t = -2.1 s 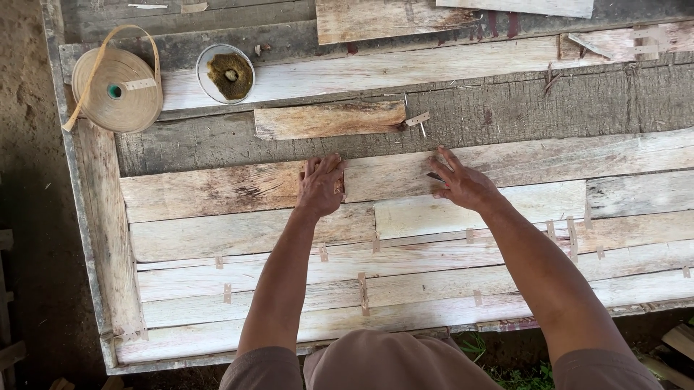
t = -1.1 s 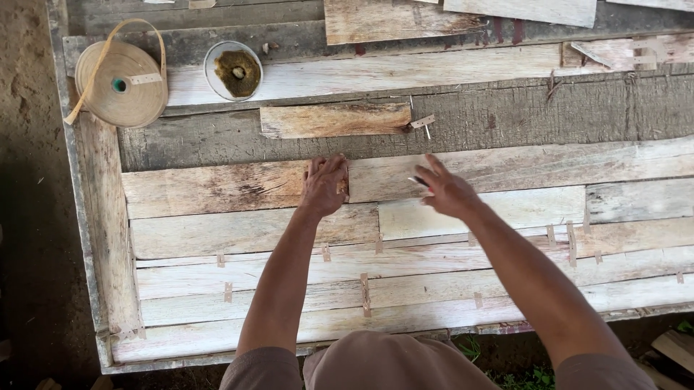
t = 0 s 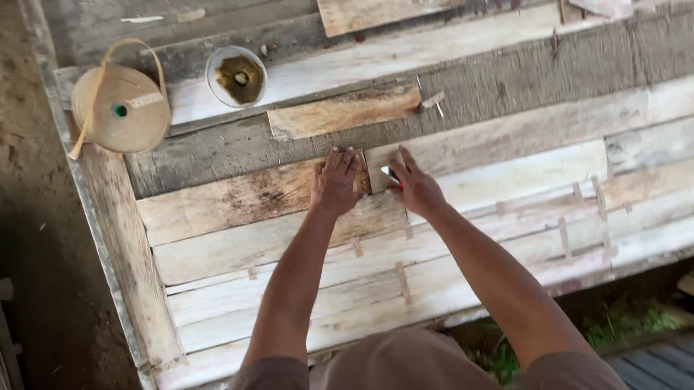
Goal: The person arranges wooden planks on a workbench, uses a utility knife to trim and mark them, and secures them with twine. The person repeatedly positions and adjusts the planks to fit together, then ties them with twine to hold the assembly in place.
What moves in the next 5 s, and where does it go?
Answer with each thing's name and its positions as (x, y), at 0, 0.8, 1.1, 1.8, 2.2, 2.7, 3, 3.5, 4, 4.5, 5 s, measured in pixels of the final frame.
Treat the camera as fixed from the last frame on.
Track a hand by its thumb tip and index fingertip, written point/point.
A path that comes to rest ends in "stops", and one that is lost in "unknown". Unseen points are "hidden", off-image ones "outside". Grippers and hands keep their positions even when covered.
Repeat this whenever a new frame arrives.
red utility knife: (394, 180) (390, 224) (384, 217) (379, 207) (380, 206) (384, 224) (387, 229) (385, 232) (385, 232) (385, 225) (391, 217)
left hand: (361, 191)/(356, 156) (364, 194)/(360, 158) (363, 191)/(361, 158) (359, 185)/(361, 159) (359, 187)/(362, 160) (360, 186)/(361, 158) (361, 186)/(361, 158) (361, 185)/(361, 158) (366, 195)/(364, 163) (370, 193)/(368, 188) (366, 181)/(360, 181)
right hand: (389, 191)/(389, 161) (382, 204)/(387, 210) (375, 198)/(380, 202) (369, 182)/(376, 188) (370, 186)/(377, 189) (371, 198)/(377, 201) (373, 205)/(379, 207) (374, 211)/(378, 214) (375, 215)/(381, 218) (374, 209)/(383, 215) (378, 206)/(385, 202)

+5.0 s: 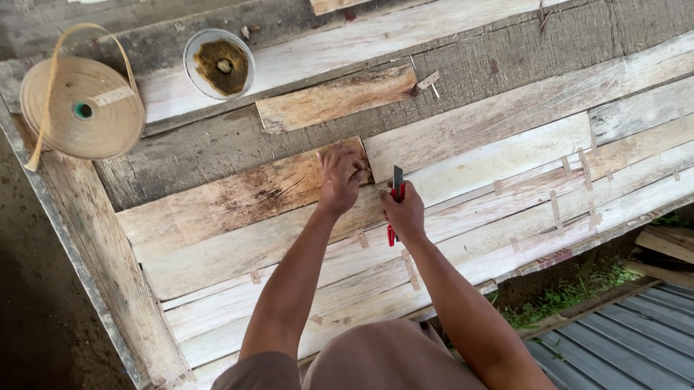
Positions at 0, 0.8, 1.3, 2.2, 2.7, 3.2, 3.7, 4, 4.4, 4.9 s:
red utility knife: (395, 204) (400, 169) (448, 153) (451, 151) (462, 151) (540, 106) (530, 102) stops
long pale wood plank: (537, 104) (535, 105) (540, 106) (542, 105) (559, 102) (559, 95) (557, 96) (556, 98) (554, 98) (533, 103)
left hand: (364, 169)/(359, 169) (369, 174)/(363, 143) (380, 178)/(371, 143) (379, 178)/(374, 144) (377, 177)/(370, 144) (364, 178)/(357, 148) (360, 182)/(354, 150) (359, 183)/(355, 149) (362, 183)/(357, 148) (352, 178)/(351, 150)
right hand: (382, 193)/(387, 188) (387, 182)/(398, 159) (432, 166)/(450, 140) (429, 164)/(458, 138) (448, 166)/(462, 141) (532, 116)/(545, 85) (523, 111)/(531, 84) stops

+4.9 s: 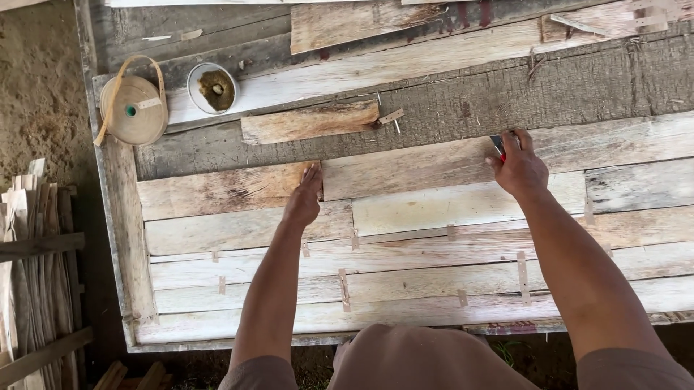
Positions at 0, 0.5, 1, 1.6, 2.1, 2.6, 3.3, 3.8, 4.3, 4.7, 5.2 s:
red utility knife: (500, 148) (498, 151) (497, 149) (412, 168) (286, 189) (292, 190) (285, 189) (290, 193) (318, 200) (323, 206) (272, 105)
left hand: (317, 195)/(321, 170) (331, 201)/(327, 173) (331, 200)/(328, 173) (307, 205)/(309, 193) (209, 196)/(196, 173) (202, 201)/(191, 178) (202, 200)/(190, 176) (251, 217)/(245, 188) (252, 217)/(248, 190) (261, 213)/(258, 194) (214, 159)/(206, 148)
right hand: (489, 160)/(505, 135) (488, 159)/(504, 137) (485, 160)/(504, 136) (402, 178)/(413, 145) (281, 202)/(288, 162) (286, 204)/(294, 166) (280, 203)/(287, 166) (290, 200)/(296, 195) (312, 210)/(323, 206) (314, 196)/(325, 200) (253, 84)/(266, 81)

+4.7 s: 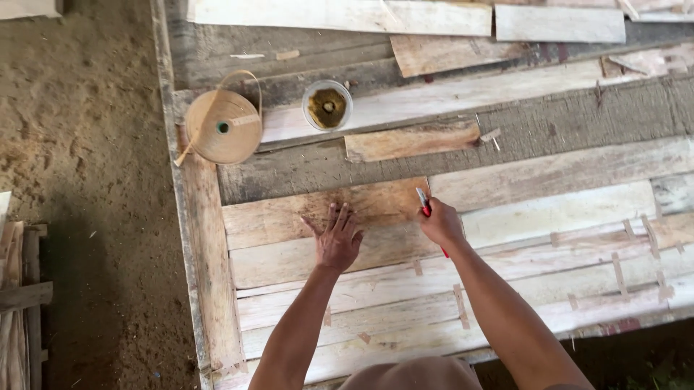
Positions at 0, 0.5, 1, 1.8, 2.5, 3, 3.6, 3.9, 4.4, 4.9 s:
red utility knife: (432, 220) (401, 121) (307, 168) (322, 167) stops
plastic cup with brown sponge: (326, 105) (326, 105) (326, 105) (326, 105) (326, 105) (326, 105) (326, 105) (332, 110) (330, 104) (332, 130)
strip of brown paper tape: (213, 102) (213, 102) (213, 102) (207, 104) (212, 106) (215, 90) (289, 80) (331, 87) (360, 103) (362, 117)
left hand: (361, 232)/(357, 212) (313, 178)/(305, 166) (220, 154)/(197, 138) (270, 127)/(256, 102) (270, 134)/(258, 112) (271, 133)/(259, 111) (322, 128)/(304, 117) (329, 136)/(319, 130) (327, 126)/(333, 133) (331, 151)/(331, 153)
right hand: (420, 212)/(427, 215) (382, 101)/(390, 99) (308, 173)/(306, 164) (273, 113)/(281, 113) (277, 125)/(282, 126) (267, 123)/(280, 127) (324, 93)/(316, 91) (359, 120)/(345, 108) (375, 145)/(373, 147) (385, 161)/(377, 148)

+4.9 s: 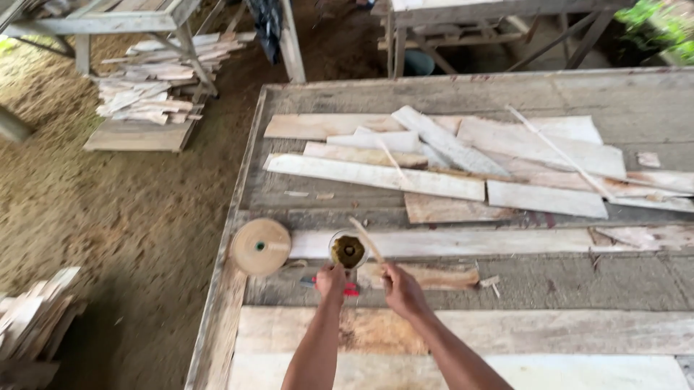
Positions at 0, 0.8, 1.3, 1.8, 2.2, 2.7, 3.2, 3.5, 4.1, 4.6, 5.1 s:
plastic cup with brown sponge: (348, 250) outside outside stops
strip of brown paper tape: (369, 242) outside outside outside outside outside outside outside outside outside outside
left hand: (345, 267)/(345, 269) outside outside outside outside outside outside outside outside (447, 342)/(459, 331) (446, 343)/(466, 327)
right hand: (386, 281)/(381, 269) outside outside outside outside outside outside outside outside outside outside

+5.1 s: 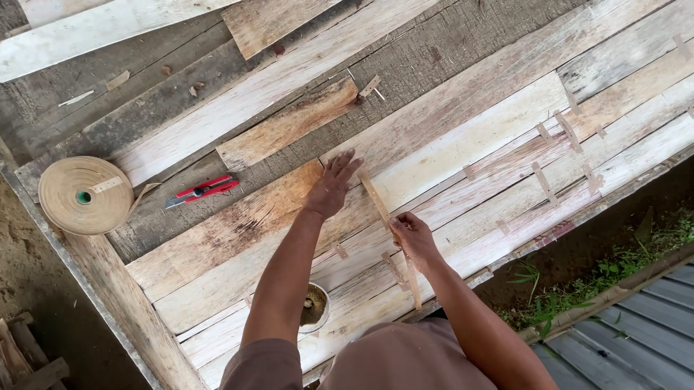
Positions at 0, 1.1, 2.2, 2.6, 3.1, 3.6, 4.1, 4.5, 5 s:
strip of brown paper tape: (394, 232) (394, 237) (398, 237) (429, 246) (403, 189) (394, 175) (388, 161) (385, 186) (394, 192)
left hand: (352, 184)/(364, 159) (361, 230)/(377, 197) (367, 250)/(386, 210) (362, 248)/(384, 211) (357, 251)/(387, 216) (367, 255)/(381, 213) (367, 249)/(376, 213) (367, 239)/(375, 209) (366, 234)/(375, 209)
right hand: (390, 221)/(391, 226) (388, 228)/(392, 232) (394, 231)/(395, 232) (402, 224)/(403, 224) (392, 204)/(408, 192) (374, 201)/(396, 185) (362, 184)/(394, 177) (369, 194)/(394, 177) (382, 217)/(394, 192)

